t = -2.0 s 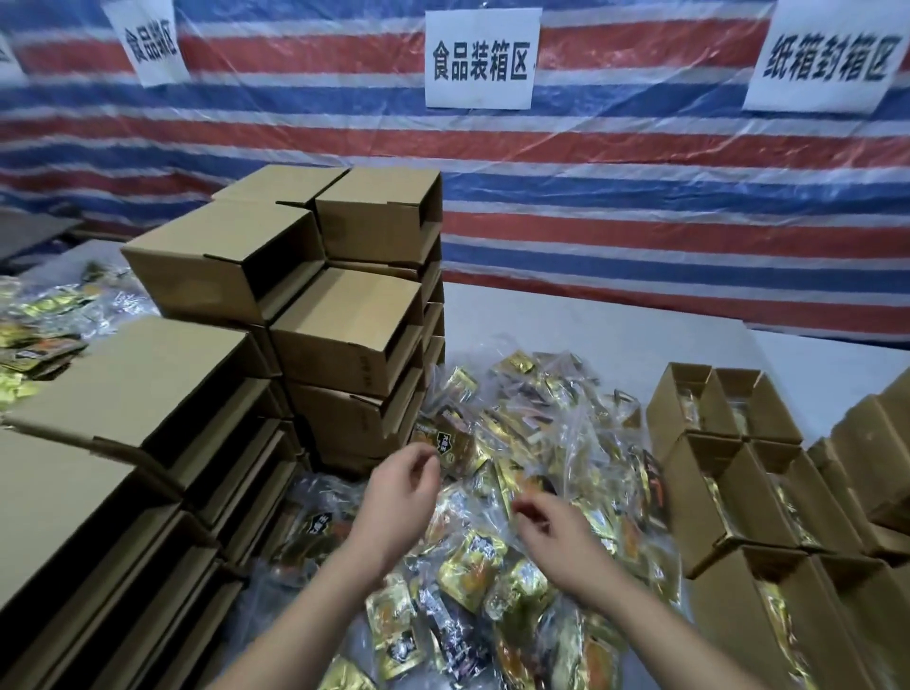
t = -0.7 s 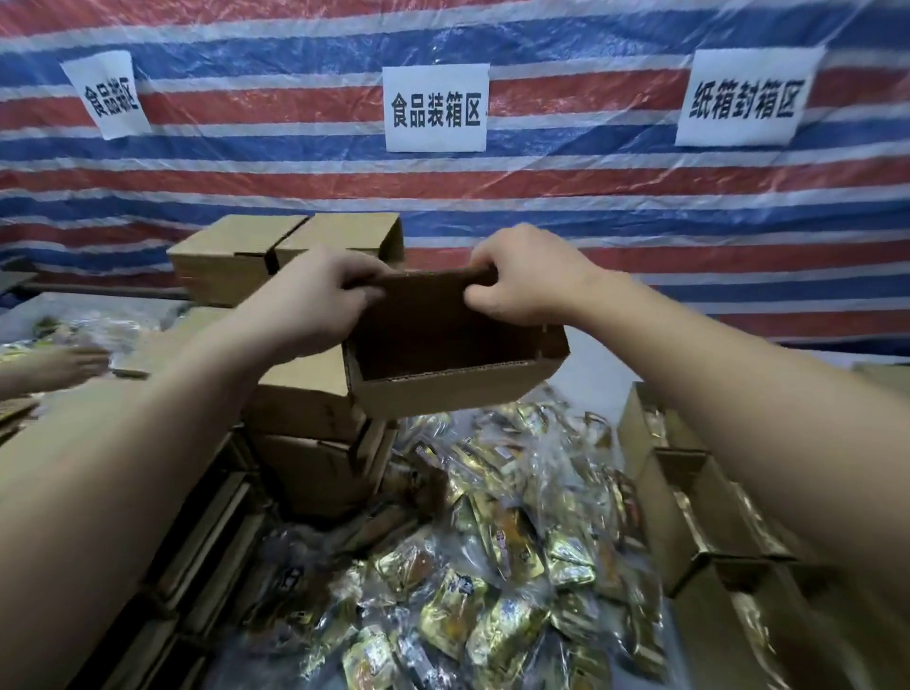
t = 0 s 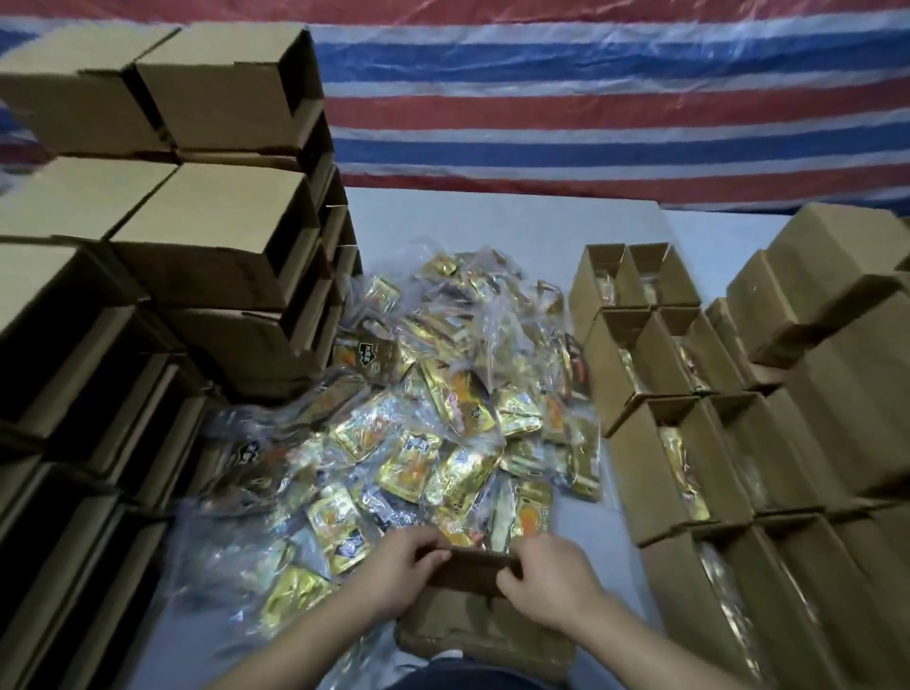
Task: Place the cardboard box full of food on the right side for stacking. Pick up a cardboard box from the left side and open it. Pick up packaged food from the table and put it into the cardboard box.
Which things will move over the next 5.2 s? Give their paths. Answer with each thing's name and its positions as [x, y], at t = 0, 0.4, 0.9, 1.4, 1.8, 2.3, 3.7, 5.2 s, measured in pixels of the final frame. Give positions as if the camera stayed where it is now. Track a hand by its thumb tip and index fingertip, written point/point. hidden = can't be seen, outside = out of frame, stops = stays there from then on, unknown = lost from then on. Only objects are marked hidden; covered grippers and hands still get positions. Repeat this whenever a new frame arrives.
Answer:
open brown cardboard box: [483, 615] [476, 612] [480, 615] [479, 589] [479, 589] [479, 589] [480, 627] [472, 621]
clear bag of gold snack packets: [456, 397] [456, 397] [456, 397] [473, 395] [476, 394] [468, 394] [503, 499] [442, 618]
left hand: [447, 549]/[452, 561] [438, 549]/[445, 557] [448, 546]/[445, 522] [469, 399]/[441, 399] [470, 396]/[428, 395] [447, 390]/[425, 385] [433, 565]/[437, 552] [415, 553]/[421, 542]
right hand: [501, 567]/[517, 576] [495, 564]/[504, 571] [490, 562]/[502, 554] [504, 476]/[514, 457] [522, 472]/[529, 458] [515, 445]/[519, 452] [498, 492]/[489, 452] [453, 648]/[442, 601]

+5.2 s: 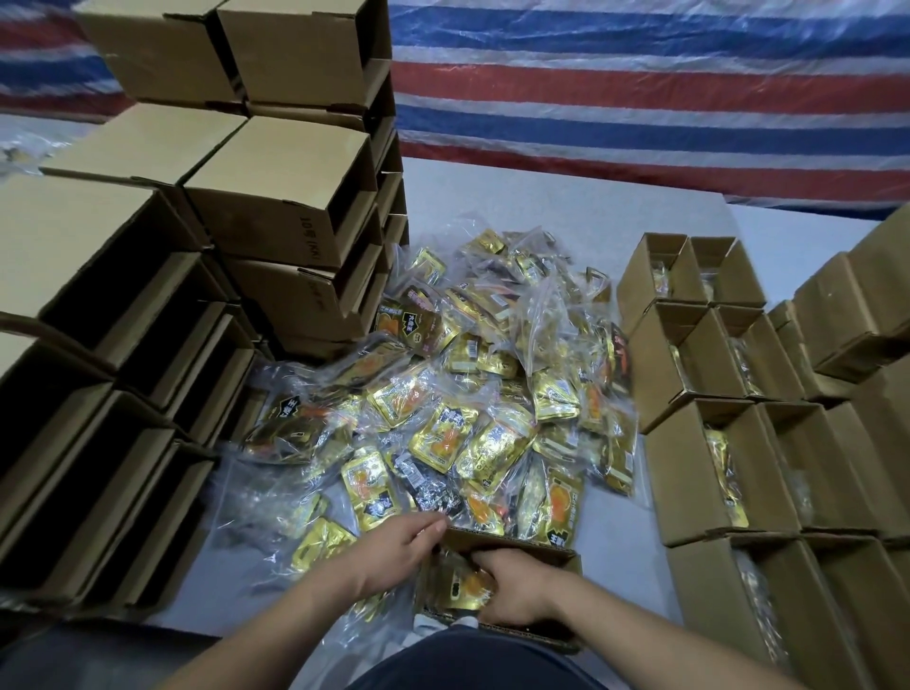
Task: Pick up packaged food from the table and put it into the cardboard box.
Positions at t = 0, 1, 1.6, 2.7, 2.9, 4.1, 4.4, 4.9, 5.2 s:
open brown cardboard box: [500, 592] [496, 587] [511, 562] [511, 562] [511, 562] [511, 562] [511, 562] [511, 562] [500, 590]
clear bag of gold snack packets: [466, 586] [462, 583] [497, 574] stops
clear bag of gold snack packets: [444, 434] [444, 434] [454, 429] [441, 425] [440, 433] [560, 357] [623, 274] [657, 315] [534, 489]
left hand: [445, 521]/[450, 511] [446, 522]/[455, 518] [462, 427]/[439, 415] [444, 433]/[410, 409] [432, 450]/[401, 421] [512, 381]/[520, 353] [561, 243]/[537, 221] [513, 315]/[523, 316] [462, 509]/[464, 498]
right hand: [475, 616]/[465, 570] [456, 586]/[475, 578] [556, 414]/[561, 402] [538, 413]/[531, 417] [538, 417]/[531, 421] [600, 341]/[526, 343] [626, 251]/[548, 246] [635, 323]/[583, 318] [529, 520]/[513, 490]

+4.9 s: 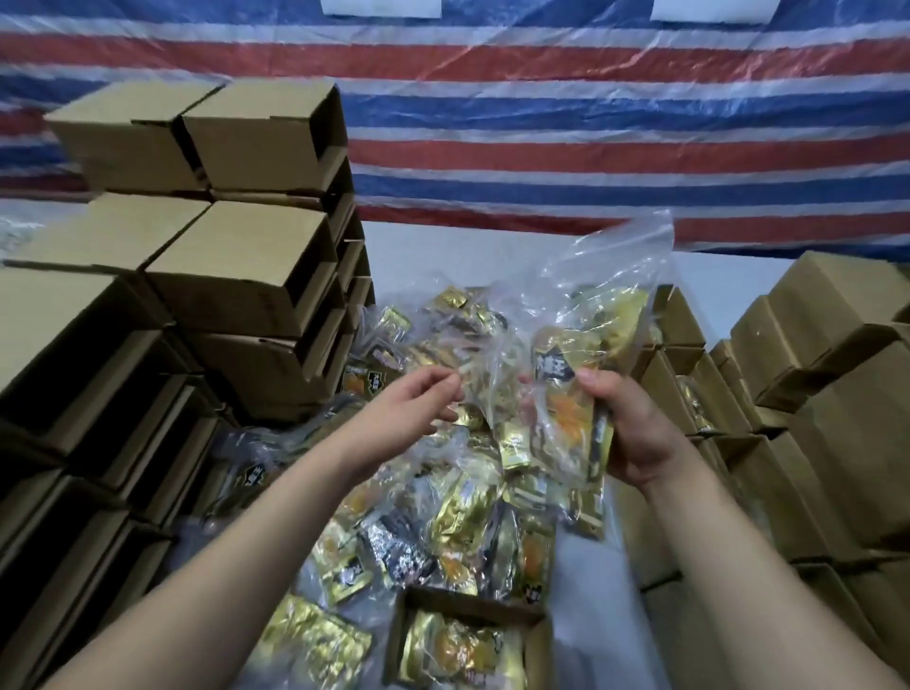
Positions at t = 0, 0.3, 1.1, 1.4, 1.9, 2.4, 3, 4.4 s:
open brown cardboard box: [469, 643] [466, 658] [465, 651] [470, 656] [466, 658] [465, 658] [470, 650] [691, 287]
clear bag of gold snack packets: [583, 373] [491, 545] [440, 648] [436, 645] [448, 649] [693, 257] stops
left hand: [458, 377]/[469, 377] [427, 572]/[431, 560] [418, 575]/[433, 588] [420, 576]/[434, 590] [415, 576]/[428, 588] [416, 576]/[430, 594] [410, 587]/[430, 581] [696, 262]/[653, 268]
right hand: [562, 382]/[523, 376] [482, 581]/[467, 550] [444, 688]/[429, 610] [425, 650]/[446, 683] [448, 638]/[466, 669] [453, 586]/[448, 566] [486, 599]/[491, 610] [727, 284]/[724, 282]

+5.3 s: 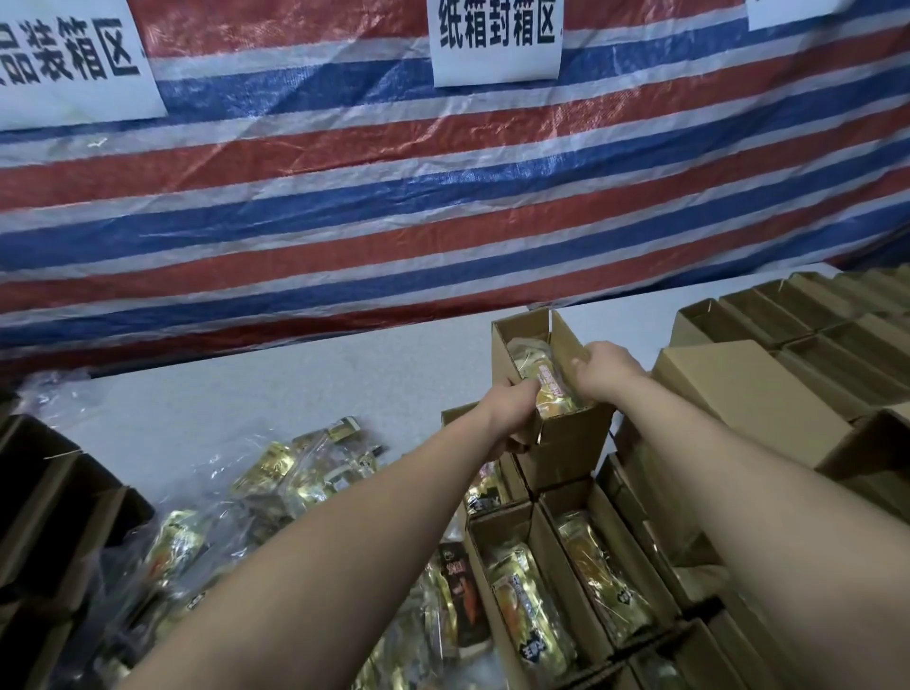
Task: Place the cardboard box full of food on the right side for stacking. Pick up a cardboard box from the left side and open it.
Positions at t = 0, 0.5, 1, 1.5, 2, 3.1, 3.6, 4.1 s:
open brown cardboard box: [552, 394] [546, 398] [553, 408] [504, 489] stops
left hand: [533, 380]/[525, 393] [531, 379]/[518, 394] [483, 373]/[448, 373] outside outside outside unknown
right hand: [575, 356]/[585, 359] [565, 364]/[577, 369] [534, 338]/[541, 331] [265, 647]/[274, 669] outside outside outside outside

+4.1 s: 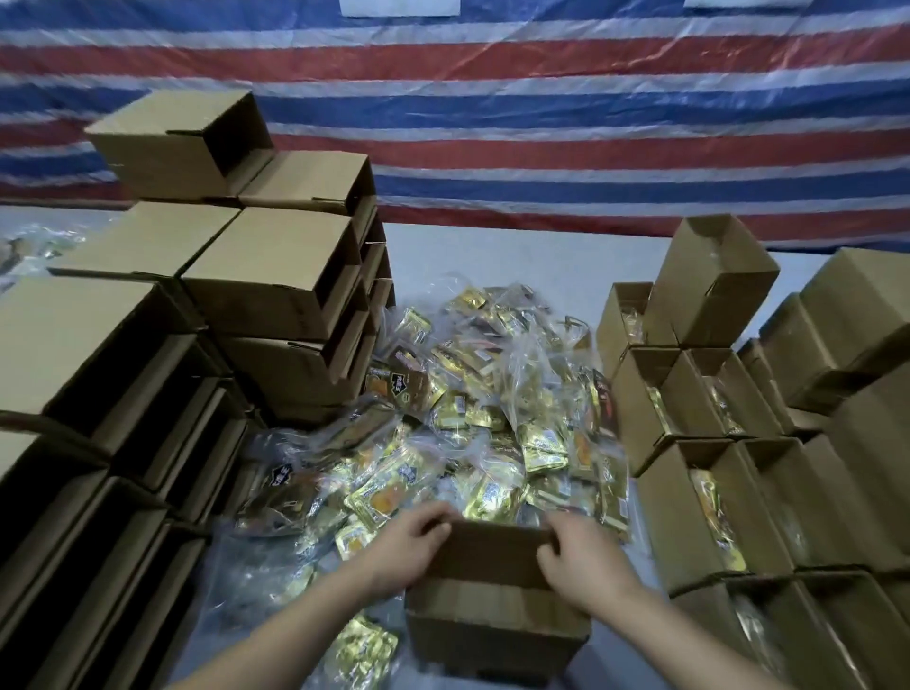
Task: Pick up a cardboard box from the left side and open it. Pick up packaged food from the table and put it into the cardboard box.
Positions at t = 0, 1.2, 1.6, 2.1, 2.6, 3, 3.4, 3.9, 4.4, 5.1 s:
open brown cardboard box: [496, 598] [500, 599] [500, 599] [500, 599] [500, 599] [500, 599] [487, 662] [492, 656] [480, 659] [484, 661]
clear bag of dark and gold snack packets: hidden [436, 565] [432, 557] [483, 421] [537, 383] [575, 429] [493, 623] [476, 663] [475, 667] [492, 659]
left hand: [450, 524]/[465, 528] [408, 552]/[452, 516] [420, 554]/[450, 510] [502, 425]/[491, 395] [548, 342]/[540, 357] [480, 444]/[480, 453] [443, 581]/[447, 597] [440, 580]/[450, 602] [441, 586]/[446, 619] [444, 588]/[453, 610]
right hand: [545, 543]/[543, 548] [512, 490]/[523, 490] [514, 498]/[522, 508] [495, 425]/[489, 360] [535, 370]/[513, 339] [555, 435]/[520, 422] [454, 627]/[434, 596] [448, 671]/[433, 652] [469, 670]/[460, 652] [469, 618]/[486, 651]

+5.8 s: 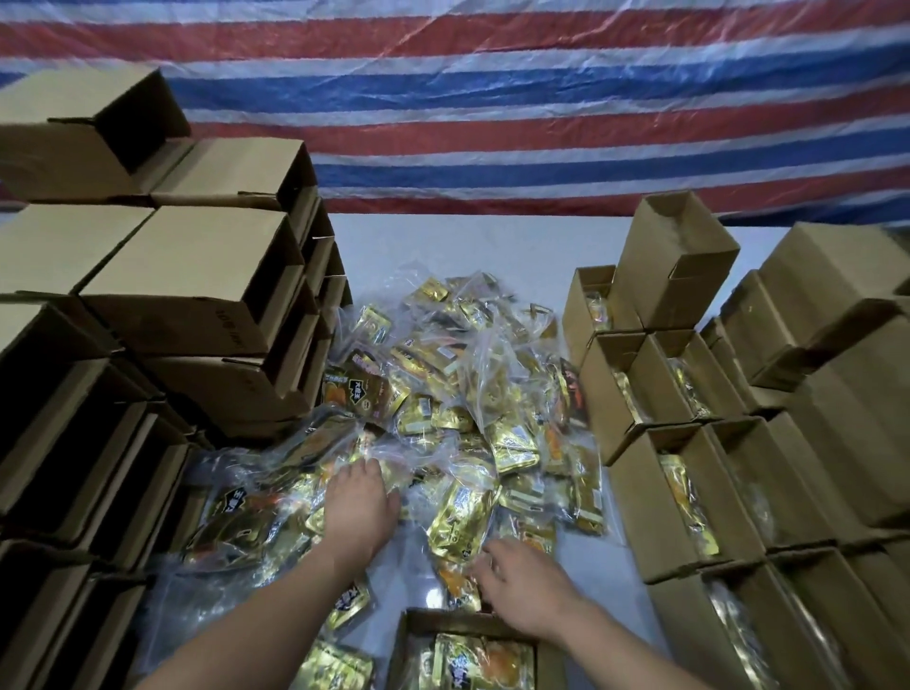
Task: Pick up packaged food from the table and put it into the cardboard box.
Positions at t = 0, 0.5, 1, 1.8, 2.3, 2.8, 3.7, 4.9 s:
open brown cardboard box: [475, 654] [475, 654] [475, 654] [472, 670] [471, 678] [469, 683] [469, 684] [467, 651]
clear bag of gold and orange snack packets: [363, 484] [365, 481] [383, 395] [551, 361] [492, 541] [440, 680] [453, 672] [467, 661]
left hand: [397, 484]/[372, 465] [382, 500]/[339, 468] [418, 418]/[384, 407] [521, 398]/[437, 313] [431, 603]/[430, 609] [420, 596]/[427, 632] [416, 603]/[424, 633] [400, 607]/[418, 605]
right hand: [469, 553]/[483, 566] [474, 514]/[481, 512] [433, 401]/[429, 388] [560, 303]/[483, 318] [461, 546]/[447, 502] outside/[436, 642] [415, 688]/outside [498, 612]/[502, 616]

